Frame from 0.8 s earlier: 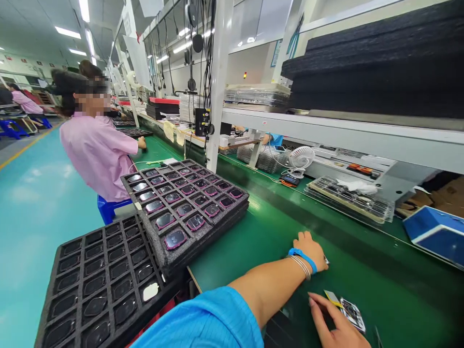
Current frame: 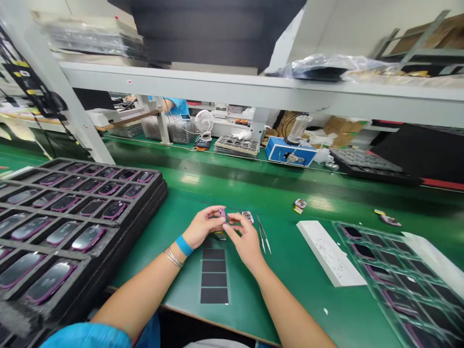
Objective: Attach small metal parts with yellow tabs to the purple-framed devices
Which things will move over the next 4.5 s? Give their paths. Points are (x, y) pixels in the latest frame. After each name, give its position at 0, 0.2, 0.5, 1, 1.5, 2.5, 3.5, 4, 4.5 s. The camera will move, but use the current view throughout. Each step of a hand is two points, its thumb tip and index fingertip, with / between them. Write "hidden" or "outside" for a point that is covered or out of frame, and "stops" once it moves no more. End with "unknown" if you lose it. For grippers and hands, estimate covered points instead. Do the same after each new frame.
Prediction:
purple-framed device with yellow-tabbed battery: (222, 216) (223, 218) (226, 217) (229, 218) (229, 223) (225, 220) (224, 221) (220, 219) (225, 221)
left hand: (225, 219)/(225, 209) (226, 217)/(226, 208) (223, 215)/(227, 207) (230, 226)/(232, 209) (232, 230)/(232, 213) (226, 230)/(226, 208) (226, 223)/(223, 208) (223, 226)/(221, 212) (227, 229)/(225, 213)
right hand: (226, 225)/(226, 217) (227, 223)/(226, 216) (232, 218)/(229, 213) (235, 219)/(232, 216) (236, 221)/(232, 221) (227, 225)/(227, 226) (341, 247)/(333, 246) (226, 221)/(227, 219) (232, 223)/(229, 224)

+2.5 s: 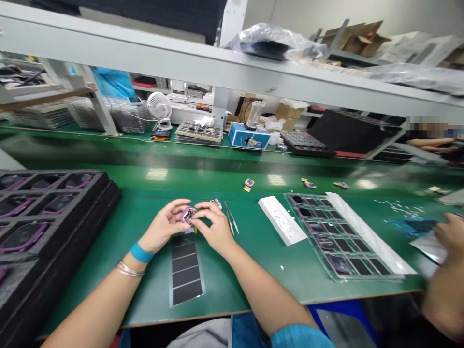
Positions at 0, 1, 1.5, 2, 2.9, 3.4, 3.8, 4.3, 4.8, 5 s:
purple-framed device with yellow-tabbed battery: (187, 215) (186, 214) (183, 215) (189, 216) (181, 209) (185, 215) (192, 230) (189, 228) (172, 221) (168, 230)
left hand: (189, 226)/(188, 202) (189, 218)/(185, 202) (186, 222)/(184, 207) (192, 224)/(188, 207) (181, 209)/(178, 197) (187, 217)/(186, 204) (193, 229)/(197, 218) (195, 224)/(195, 219) (179, 216)/(179, 215) (175, 225)/(176, 223)
right hand: (190, 220)/(191, 220) (288, 214)/(283, 215) (190, 215)/(191, 213) (197, 216)/(194, 217) (192, 222)/(190, 210) (195, 219)/(194, 214) (193, 218)/(192, 214) (193, 217)/(188, 213) (187, 224)/(186, 223) (179, 238)/(177, 237)

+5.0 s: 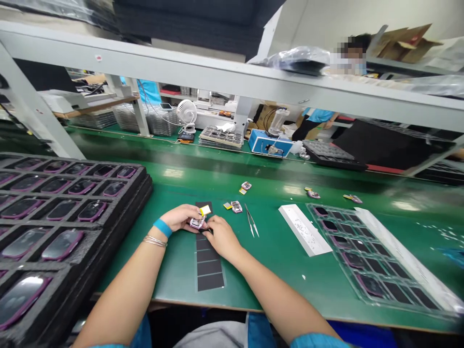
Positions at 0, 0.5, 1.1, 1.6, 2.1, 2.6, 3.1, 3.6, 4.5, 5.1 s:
purple-framed device with yellow-tabbed battery: (197, 222) (197, 221) (198, 216) (197, 222) (203, 218) (207, 223) (210, 221) (211, 218) (176, 248) hidden
left hand: (205, 218)/(203, 218) (205, 218)/(203, 217) (206, 213)/(203, 212) (205, 218)/(204, 216) (211, 214)/(206, 211) (217, 218)/(211, 215) (217, 218)/(216, 216) (214, 217)/(218, 210) (179, 246)/(188, 219) unknown
right hand: (204, 233)/(202, 231) (203, 230)/(202, 229) (211, 222)/(212, 223) (204, 231)/(203, 231) (215, 220)/(218, 220) (210, 223)/(213, 220) (216, 214)/(217, 212) (215, 217)/(210, 218) (209, 230)/(207, 215) (222, 210)/(223, 208)

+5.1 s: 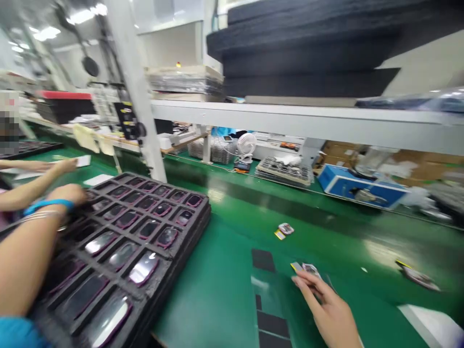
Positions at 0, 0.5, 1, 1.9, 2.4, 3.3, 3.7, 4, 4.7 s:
purple-framed device with yellow-tabbed battery: (286, 229) (281, 228) (311, 268) (297, 296) (297, 295) (301, 299) (297, 295) (288, 283) (291, 294)
right hand: (300, 281)/(297, 274) (280, 221)/(292, 226) (307, 277)/(313, 254) (307, 306)/(306, 307) (363, 302)/(353, 303) (317, 308)/(316, 309) (315, 306)/(304, 306) (299, 311)/(292, 289) (315, 305)/(308, 292)

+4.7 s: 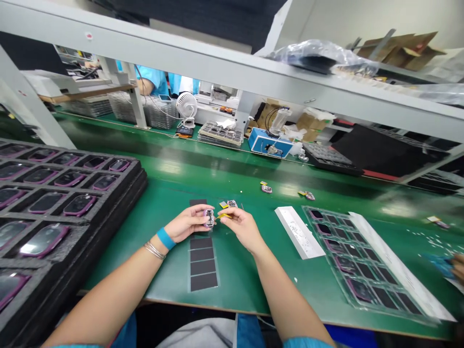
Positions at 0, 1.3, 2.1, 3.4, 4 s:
purple-framed device with yellow-tabbed battery: (210, 218) (192, 213) (198, 223) (199, 225) (204, 222)
clear sheet of black adhesive pads: (202, 255) (202, 257) (214, 257) stops
left hand: (211, 218)/(213, 209) (196, 209)/(197, 205) (208, 218)/(208, 215) (210, 218)/(208, 215) (210, 223)/(212, 215)
right hand: (221, 218)/(220, 213) (194, 230)/(192, 234) (203, 222)/(208, 220) (204, 224)/(207, 220) (211, 212)/(209, 213)

